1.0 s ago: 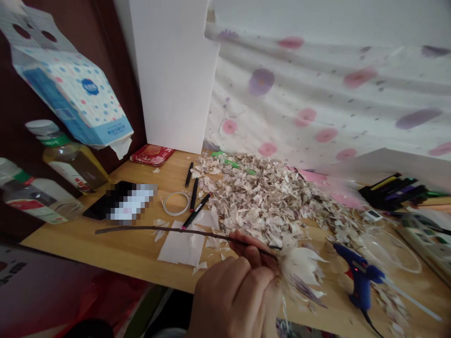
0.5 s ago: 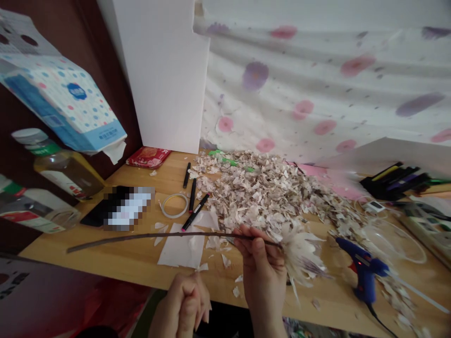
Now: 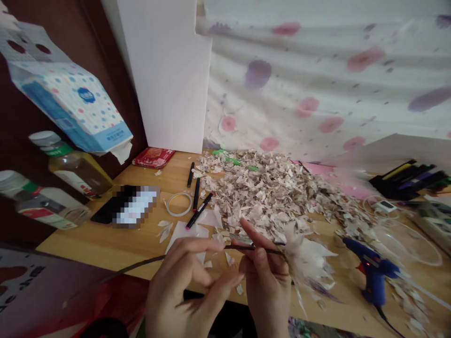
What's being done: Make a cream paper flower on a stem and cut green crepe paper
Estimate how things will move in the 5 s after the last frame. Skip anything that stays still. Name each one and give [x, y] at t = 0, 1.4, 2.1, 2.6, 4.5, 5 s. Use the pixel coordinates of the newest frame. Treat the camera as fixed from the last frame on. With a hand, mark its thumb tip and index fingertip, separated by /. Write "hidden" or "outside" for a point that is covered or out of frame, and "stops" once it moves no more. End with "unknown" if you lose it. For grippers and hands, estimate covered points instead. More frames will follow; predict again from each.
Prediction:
cream paper flower on a brown stem: [271, 251] [326, 232] [314, 224] [308, 218] [358, 240] [327, 225]
left hand: [221, 260]/[207, 294] [136, 246]/[133, 231] [192, 217]/[190, 221] [243, 228]/[244, 213] unknown
right hand: [256, 246]/[253, 235] [312, 222]/[307, 219] [302, 216]/[298, 215] [293, 207]/[289, 207] [344, 221]/[340, 222] [315, 215]/[303, 214]

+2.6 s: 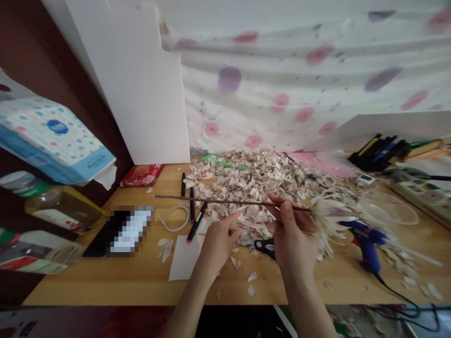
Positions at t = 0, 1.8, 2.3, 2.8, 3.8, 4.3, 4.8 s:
cream paper flower on a brown stem: [297, 208] [344, 219] [316, 211] [293, 218] [273, 231] stops
right hand: [283, 201]/[280, 201] [329, 204]/[326, 205] [303, 204]/[294, 204] [285, 216]/[274, 216] [256, 235]/[250, 236] [252, 236]/[250, 241] [258, 232]/[253, 236]

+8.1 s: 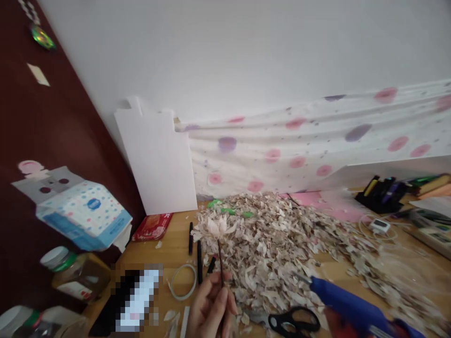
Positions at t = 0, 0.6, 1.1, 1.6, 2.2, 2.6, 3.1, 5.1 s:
cream paper flower on a brown stem: [220, 255] [226, 265] [232, 263] [234, 262] [232, 262] [233, 263] [233, 263] [254, 289]
blue hot glue gun: [385, 324] [280, 306] [273, 298] [272, 296] [273, 294] [272, 290] [270, 293] [383, 308]
left hand: [227, 285]/[231, 277] [235, 293]/[240, 285] [242, 290]/[246, 287] [243, 288]/[246, 285] [241, 289]/[245, 286] [241, 291]/[246, 289] [242, 290]/[247, 289] [256, 323]/[257, 322]

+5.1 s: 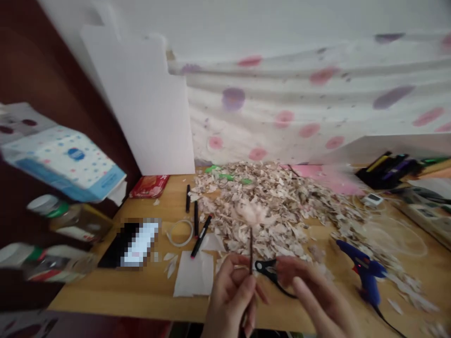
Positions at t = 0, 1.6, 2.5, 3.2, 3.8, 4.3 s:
cream paper flower on a brown stem: [251, 244] [258, 242] [229, 237] [231, 234] [230, 230] [230, 231]
small cream paper petal: [154, 256] [149, 254] [222, 223] [227, 218] [220, 209] hidden
left hand: [251, 271]/[250, 269] [153, 257]/[156, 257] [207, 221]/[216, 228] [217, 218]/[219, 224] [210, 199]/[214, 204] [199, 191]/[208, 187]
right hand: [295, 283]/[285, 267] [253, 255]/[254, 260] [228, 238]/[229, 254] [231, 236]/[230, 253] [231, 239]/[231, 253] [230, 238]/[229, 250]

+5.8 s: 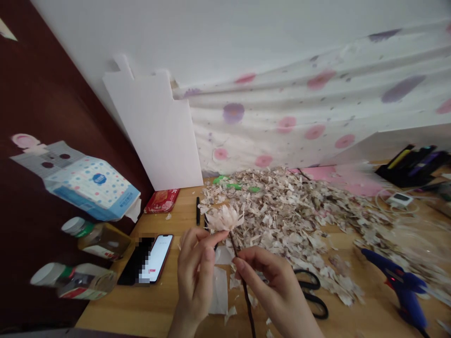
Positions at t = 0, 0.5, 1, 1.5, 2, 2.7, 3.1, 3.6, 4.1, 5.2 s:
cream paper flower on a brown stem: [234, 246] [237, 245] [243, 244] [238, 244] [239, 245] [240, 248] [241, 248] [240, 245] [240, 247] [245, 246]
left hand: [208, 247]/[226, 233] [214, 256]/[229, 237] [223, 258]/[235, 235] [230, 258]/[237, 231] [231, 258]/[237, 231] [234, 263]/[238, 234] [236, 263]/[239, 232] [232, 254]/[237, 233] [237, 263]/[244, 243] [234, 267]/[236, 277]
right hand: [236, 258]/[233, 272] [237, 257]/[237, 271] [241, 256]/[241, 265] [237, 259]/[239, 267] [240, 260]/[238, 265] [241, 262]/[241, 270] [241, 264]/[242, 269] [241, 261]/[241, 268] [244, 263]/[240, 269] [246, 259]/[246, 267]

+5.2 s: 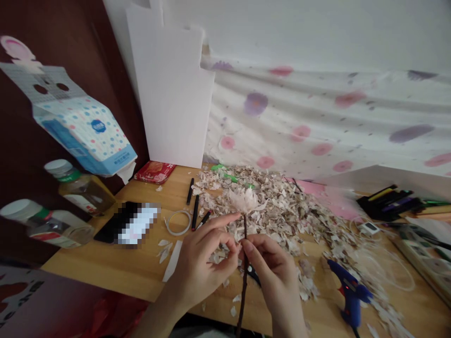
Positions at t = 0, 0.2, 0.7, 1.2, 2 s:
left hand: [230, 246]/[234, 255] [233, 249]/[236, 259] [235, 253]/[238, 260] [231, 251]/[228, 260] [232, 264]/[226, 272]

